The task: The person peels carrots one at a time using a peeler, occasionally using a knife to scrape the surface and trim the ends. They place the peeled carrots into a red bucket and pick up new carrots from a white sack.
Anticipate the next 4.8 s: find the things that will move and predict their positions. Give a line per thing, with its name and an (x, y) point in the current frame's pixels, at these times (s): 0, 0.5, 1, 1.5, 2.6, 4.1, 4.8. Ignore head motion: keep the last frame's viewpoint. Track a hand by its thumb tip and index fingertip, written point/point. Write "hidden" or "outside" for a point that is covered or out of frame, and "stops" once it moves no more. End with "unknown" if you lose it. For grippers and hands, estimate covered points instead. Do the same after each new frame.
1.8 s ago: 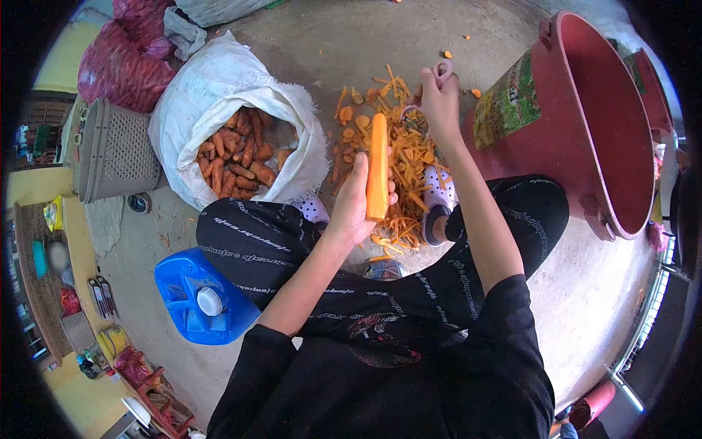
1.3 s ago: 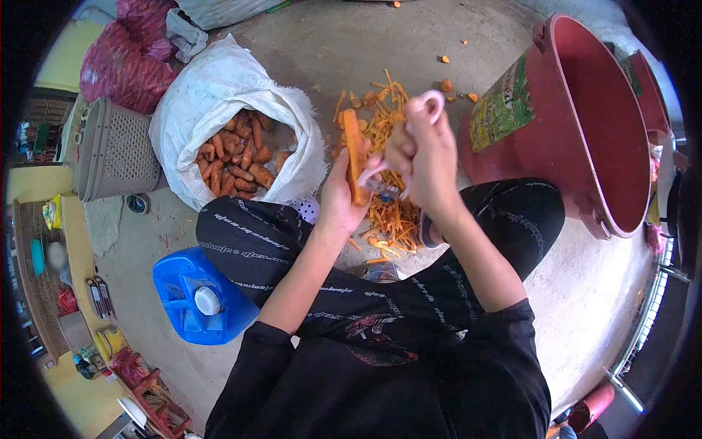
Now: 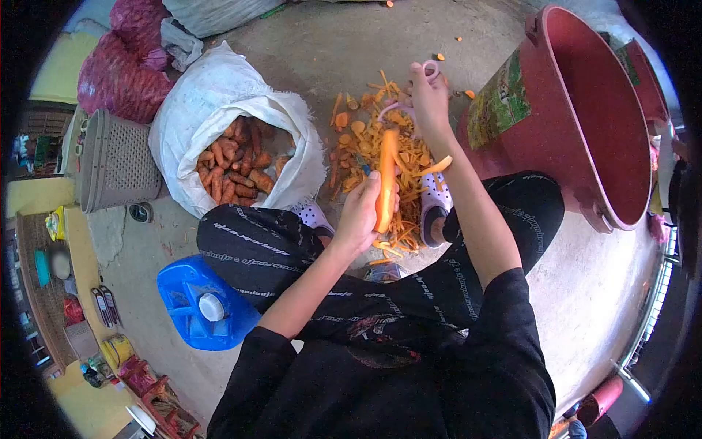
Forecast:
pink peeler: (411, 97) (419, 107) (375, 165) (375, 166) (408, 113) (426, 76) (369, 168)
long slender carrot: (387, 181) (359, 164) (347, 156) (350, 157) (363, 166) (361, 171) (343, 163)
left hand: (373, 172)/(394, 174) (348, 156)/(368, 148) (334, 155)/(354, 143) (336, 156)/(356, 147) (349, 158)/(368, 148) (349, 156)/(374, 154) (326, 154)/(351, 149)
right hand: (413, 66)/(416, 78) (427, 67)/(426, 78) (378, 121)/(379, 132) (377, 117)/(380, 130) (417, 69)/(416, 80) (420, 51)/(427, 55) (365, 132)/(368, 140)

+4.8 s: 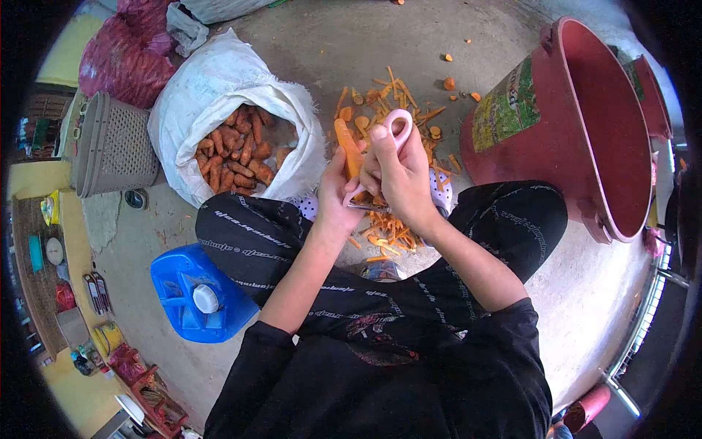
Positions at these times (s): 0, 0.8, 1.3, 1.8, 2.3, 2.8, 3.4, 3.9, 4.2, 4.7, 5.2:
pink peeler: (382, 165) (381, 160) (384, 158) (429, 99) (418, 117) (389, 158) (432, 86) (390, 164) (385, 167) (388, 162) (417, 111)
long slender carrot: (352, 157) (355, 151) (361, 152) (404, 195) (377, 163) (369, 157) (389, 176) (361, 156) (357, 157) (362, 154) (391, 190)
left hand: (335, 148)/(360, 144) (343, 145)/(367, 140) (354, 153)/(373, 149) (394, 180)/(417, 175) (363, 153)/(382, 146) (355, 155)/(374, 157) (376, 165)/(398, 160) (346, 151)/(370, 149) (346, 151)/(365, 147) (352, 158)/(370, 142) (379, 168)/(403, 165)
right hand: (381, 128)/(382, 135) (381, 115)/(382, 128) (384, 109)/(386, 120) (435, 71)/(438, 78) (435, 78)/(433, 85) (387, 120)/(389, 122) (421, 69)/(430, 73) (404, 115)/(399, 129) (392, 124)/(392, 136) (391, 115)/(392, 129) (421, 74)/(421, 85)

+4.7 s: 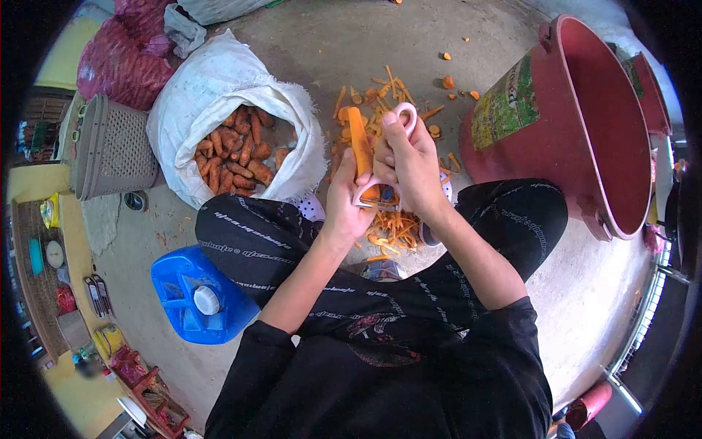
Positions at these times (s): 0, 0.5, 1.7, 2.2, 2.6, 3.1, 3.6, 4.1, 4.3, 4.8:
pink peeler: (388, 161) (422, 111) (414, 161) (401, 156) (392, 153) (432, 103) (450, 106) (431, 123) (433, 117) (449, 87)
long slender carrot: (362, 154) (391, 189) (375, 158) (375, 152) (376, 154) (401, 184) (375, 161) (390, 190) (388, 185) (399, 175)
left hand: (352, 158)/(370, 142) (379, 167)/(403, 165) (360, 158)/(378, 159) (361, 155)/(376, 155) (363, 160)/(378, 159) (387, 175)/(405, 171) (361, 154)/(387, 154) (372, 167)/(397, 166) (375, 164)/(396, 165) (380, 167)/(410, 163)
right hand: (391, 114)/(392, 128) (420, 73)/(420, 84) (400, 123)/(400, 127) (391, 117)/(394, 124) (392, 107)/(395, 118) (433, 65)/(433, 78) (468, 67)/(463, 77) (435, 81)/(433, 93) (439, 78)/(435, 90) (451, 60)/(449, 71)

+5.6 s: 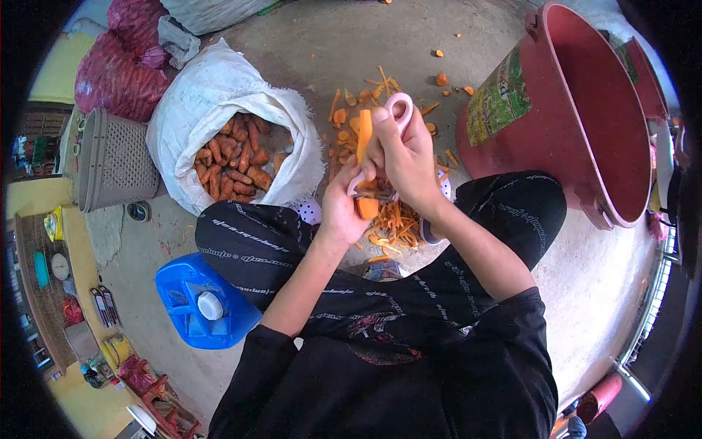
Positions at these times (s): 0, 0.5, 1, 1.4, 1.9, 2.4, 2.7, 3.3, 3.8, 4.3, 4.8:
pink peeler: (383, 151) (408, 97) (412, 95) (399, 116) (406, 105) (386, 143) stops
long slender carrot: (364, 159) (384, 179) (369, 166) (362, 167) (341, 159) (328, 153) (343, 142) (335, 147) (310, 171) (326, 171) (327, 170)
blue-handled knife: (369, 171) (369, 171) (369, 171) (369, 171) (369, 171) (369, 171) (369, 166) (410, 120) (391, 120) (358, 169) (357, 172)
left hand: (350, 159)/(365, 156) (365, 166)/(392, 166) (357, 154)/(382, 153) (352, 156)/(375, 151) (331, 146)/(349, 143) (327, 146)/(334, 147) (330, 135)/(346, 135) (350, 145)/(341, 142) (285, 144)/(296, 161) (304, 145)/(314, 162) (306, 144)/(316, 159)
right hand: (381, 110)/(383, 118) (417, 61)/(417, 70) (405, 67)/(410, 72) (387, 84)/(394, 90) (395, 93)/(402, 98) (388, 157)/(398, 162) (372, 183)/(379, 174) (399, 134)/(407, 139) (390, 127)/(389, 129) (341, 194)/(374, 174) (339, 192)/(373, 179)

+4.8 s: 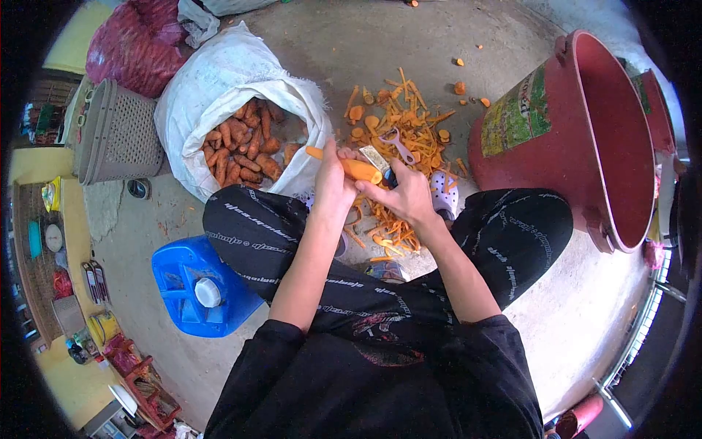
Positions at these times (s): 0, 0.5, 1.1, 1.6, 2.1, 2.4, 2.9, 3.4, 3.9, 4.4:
long slender carrot: (348, 166) (349, 166) (347, 170) (340, 165) (341, 162) (344, 164) (351, 151) (624, 113) hidden hidden
blue-handled knife: (387, 171) (386, 173) (379, 185) (411, 166) (386, 166) (402, 184) (394, 163) (578, 117) (402, 119) (396, 117)
left hand: (328, 137)/(338, 153) (331, 137)/(341, 152) (333, 144)/(344, 158) (323, 139)/(331, 155) (325, 137)/(336, 151) (320, 139)/(332, 152) (324, 122)/(346, 132) (207, 129)/(219, 127) (303, 125)/(298, 123) (296, 122)/(291, 121)
right hand: (360, 189)/(392, 180) (360, 189)/(387, 174) (357, 194)/(386, 186) (397, 156)/(389, 157) (369, 165)/(377, 165) (397, 146)/(388, 157) (379, 163)/(390, 172) (630, 116)/(610, 93) (395, 126)/(400, 124) (388, 124)/(392, 126)

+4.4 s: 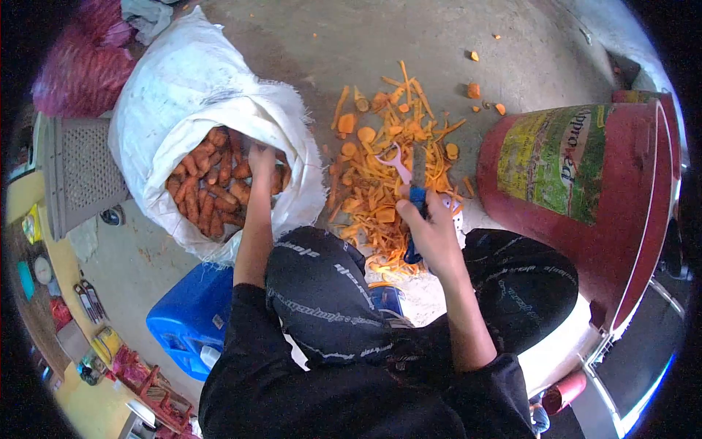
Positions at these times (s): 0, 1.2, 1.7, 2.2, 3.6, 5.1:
blue-handled knife: (417, 198) (423, 296) (422, 290) (399, 283) (428, 272) (395, 212)
thick unpeeled carrot: hidden (369, 252) (372, 255) (365, 237) (414, 252) (358, 214)
left hand: (272, 141)/(265, 138) (341, 223)/(349, 241) (345, 229)/(351, 245) (337, 217)/(350, 226) (409, 266)/(414, 254) (342, 192)/(362, 192)
right hand: (404, 202)/(407, 194) (385, 325)/(428, 286) (385, 319)/(427, 280) (378, 302)/(411, 273) (406, 292)/(439, 266) (400, 184)/(409, 180)

